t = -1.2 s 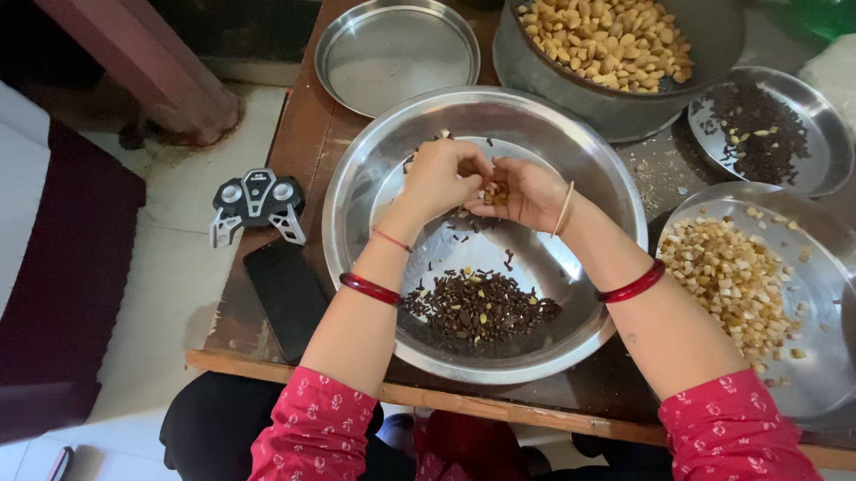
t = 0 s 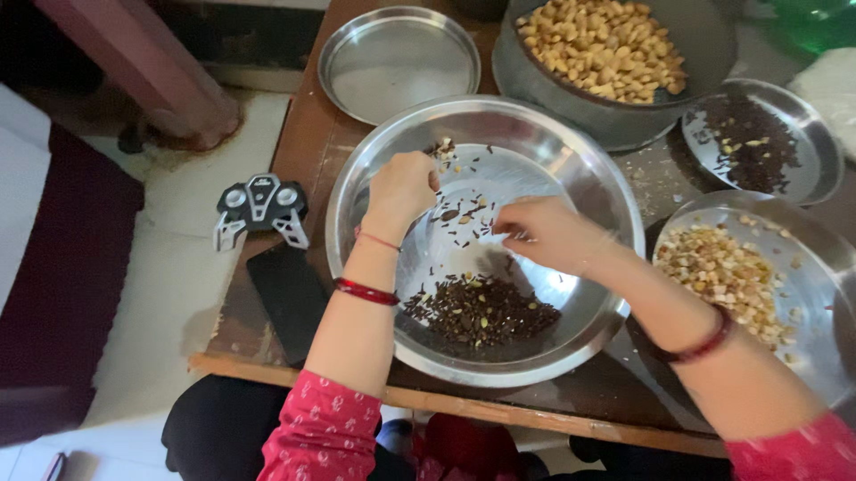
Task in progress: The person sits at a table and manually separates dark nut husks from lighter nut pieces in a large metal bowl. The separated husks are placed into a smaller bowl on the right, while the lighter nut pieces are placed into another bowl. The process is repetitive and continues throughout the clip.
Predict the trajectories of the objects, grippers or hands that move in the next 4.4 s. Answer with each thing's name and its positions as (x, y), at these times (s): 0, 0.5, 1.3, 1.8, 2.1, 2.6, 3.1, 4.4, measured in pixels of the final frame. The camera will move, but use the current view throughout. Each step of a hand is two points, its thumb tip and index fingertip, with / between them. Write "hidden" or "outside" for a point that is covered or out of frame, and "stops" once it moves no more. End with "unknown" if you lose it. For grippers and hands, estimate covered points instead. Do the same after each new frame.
left hand: (425, 193)/(433, 191) (421, 188)/(426, 183) (436, 207)/(439, 201) (434, 206)/(433, 197) (420, 203)/(428, 191) (425, 201)/(421, 185) (421, 196)/(419, 181) (450, 192)/(449, 194)
right hand: (510, 244)/(500, 230) (427, 252)/(431, 248) (609, 163)/(600, 148) (478, 218)/(479, 213) (477, 219)/(479, 212) (444, 215)/(448, 209) (440, 212)/(445, 208) (547, 163)/(543, 153)

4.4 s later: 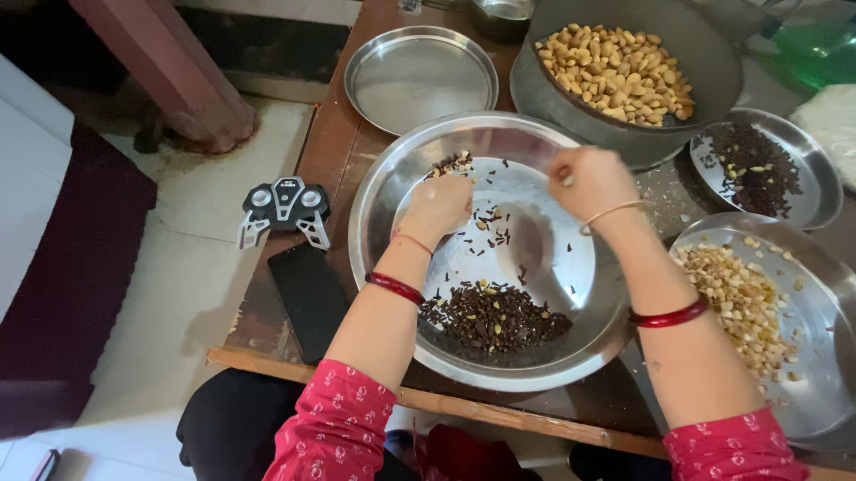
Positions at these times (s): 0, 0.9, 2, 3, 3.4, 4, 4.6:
left hand: (460, 203)/(459, 205) (468, 212)/(473, 211) (474, 194)/(478, 192) (509, 178)/(519, 168) (475, 193)/(479, 193) (479, 201)/(483, 199) (475, 202)/(483, 201)
right hand: (555, 180)/(552, 170) (513, 196)/(512, 190) (497, 200)/(495, 180) (511, 193)/(501, 181) (663, 161)/(662, 153) (531, 184)/(532, 180) (522, 168)/(527, 161)

